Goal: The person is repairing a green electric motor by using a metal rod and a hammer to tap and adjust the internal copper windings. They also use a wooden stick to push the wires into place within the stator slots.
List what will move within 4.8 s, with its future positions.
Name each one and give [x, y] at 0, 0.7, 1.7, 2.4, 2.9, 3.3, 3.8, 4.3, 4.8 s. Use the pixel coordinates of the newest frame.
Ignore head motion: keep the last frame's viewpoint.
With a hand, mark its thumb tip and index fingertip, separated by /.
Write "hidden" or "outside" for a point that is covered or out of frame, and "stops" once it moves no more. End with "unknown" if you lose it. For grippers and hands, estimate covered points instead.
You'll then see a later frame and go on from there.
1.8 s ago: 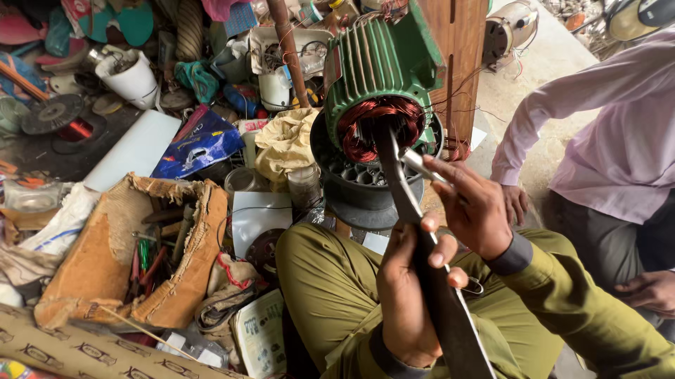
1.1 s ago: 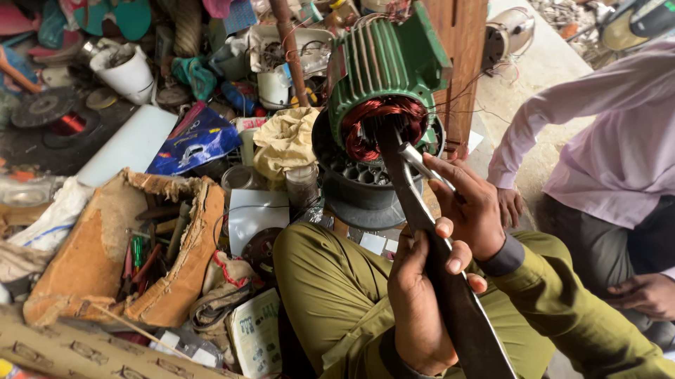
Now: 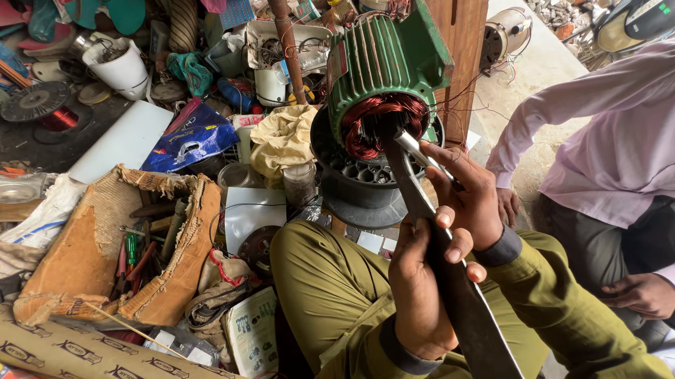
long flat dark metal bar: [447, 268] [440, 270] [438, 267] [434, 266] [435, 266] [433, 265] stops
short silver metal rod: [427, 160] [421, 154] [419, 153] [417, 154] [418, 153] [417, 153] [417, 154] [435, 144] [443, 136]
left hand: [421, 219]/[431, 198] [417, 215]/[426, 194] [414, 214]/[422, 197] [409, 215]/[417, 206] [410, 214]/[417, 201] [409, 214]/[417, 202] [411, 215]/[418, 201] [408, 214]/[415, 213] [404, 212]/[412, 213]
right hand: [431, 172]/[427, 141] [428, 170]/[423, 138] [425, 165]/[420, 136] [422, 166]/[419, 139] [422, 166]/[418, 138] [423, 167]/[418, 139] [423, 168]/[418, 139] [434, 152]/[436, 129] [446, 144]/[448, 125]

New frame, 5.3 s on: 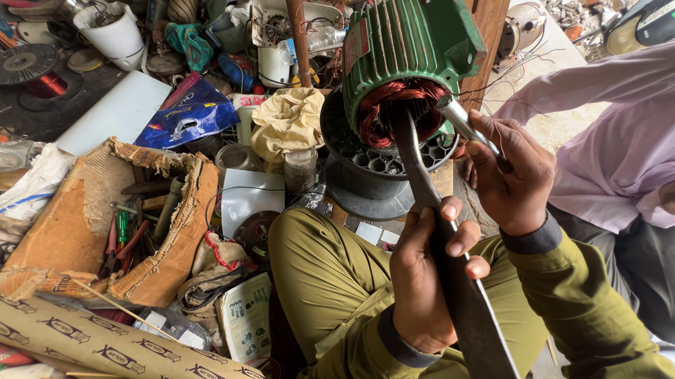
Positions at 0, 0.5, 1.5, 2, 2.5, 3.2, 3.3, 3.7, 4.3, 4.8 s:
long flat dark metal bar: [451, 261] [451, 263] [435, 268] [439, 269] [495, 267] [582, 272] [563, 303] [561, 300] [558, 294] [558, 292]
short silver metal rod: [469, 130] [449, 143] [436, 142] [438, 134] [488, 308] [592, 262] [580, 280] [576, 270] [570, 254] [565, 253]
left hand: [425, 207]/[432, 208] [426, 211]/[433, 211] [410, 214]/[429, 222] [413, 209]/[431, 219] [473, 299]/[477, 299] [315, 255]/[320, 251] [320, 258]/[323, 254] [339, 258]/[336, 252] [427, 163]/[390, 101] [431, 154]/[410, 103]
right hand: [471, 140]/[477, 115] [457, 155]/[454, 128] [445, 157]/[435, 131] [450, 151]/[442, 123] [456, 294]/[464, 281] [565, 258]/[571, 271] [556, 265]/[563, 285] [533, 288]/[541, 295] [545, 260]/[547, 268] [544, 260]/[548, 263]

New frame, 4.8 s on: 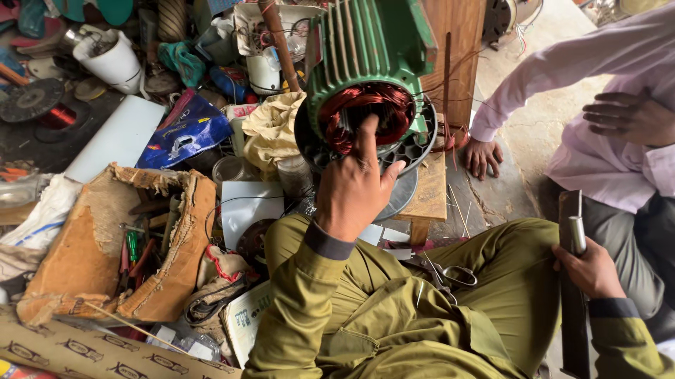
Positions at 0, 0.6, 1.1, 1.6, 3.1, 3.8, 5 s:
long flat dark metal bar: [573, 284] [431, 267] [419, 254] [408, 241] [418, 266] [419, 270] [553, 271]
short silver metal rod: [578, 242] [423, 246] [450, 225] [474, 177] [377, 141] [379, 148] [567, 222]
left hand: [404, 159]/[373, 110] [424, 312]/[442, 294] [412, 271]/[429, 295] [389, 223]/[405, 225] [406, 254]/[413, 270] [395, 249]/[419, 279] [400, 170]/[365, 134]
right hand: [556, 251]/[561, 254] [410, 256]/[403, 228] [432, 239]/[437, 212] [477, 190]/[471, 156] [400, 145]/[378, 129] [405, 154]/[384, 135] [545, 241]/[545, 228]

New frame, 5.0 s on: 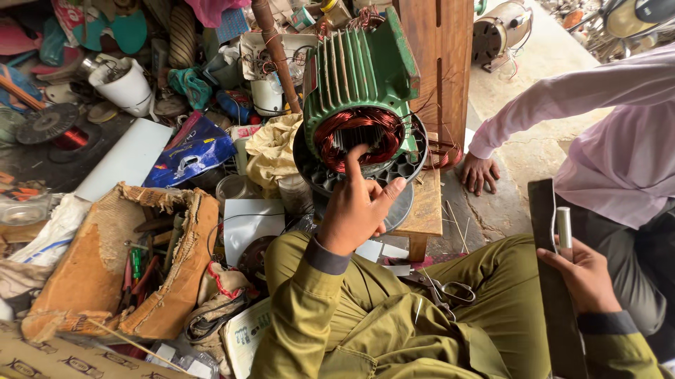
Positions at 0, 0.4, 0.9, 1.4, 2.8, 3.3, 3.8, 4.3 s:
long flat dark metal bar: [554, 284] [541, 286] [530, 284] [528, 281] hidden hidden hidden hidden
short silver metal rod: [565, 235] [549, 238] [538, 240] [536, 239] hidden hidden hidden hidden
left hand: [403, 183]/[368, 149] [394, 183]/[363, 151] [398, 188]/[369, 143] [393, 193]/[367, 151] [408, 263]/[401, 248] [398, 257]/[391, 242] [404, 261]/[398, 248] [408, 266]/[402, 254]
right hand: [545, 253]/[545, 241] [532, 257]/[532, 245] [521, 258]/[522, 249] [518, 255]/[523, 250] [482, 345]/[488, 343] [454, 366]/[454, 360] outside/[508, 375] [531, 325]/[508, 294]

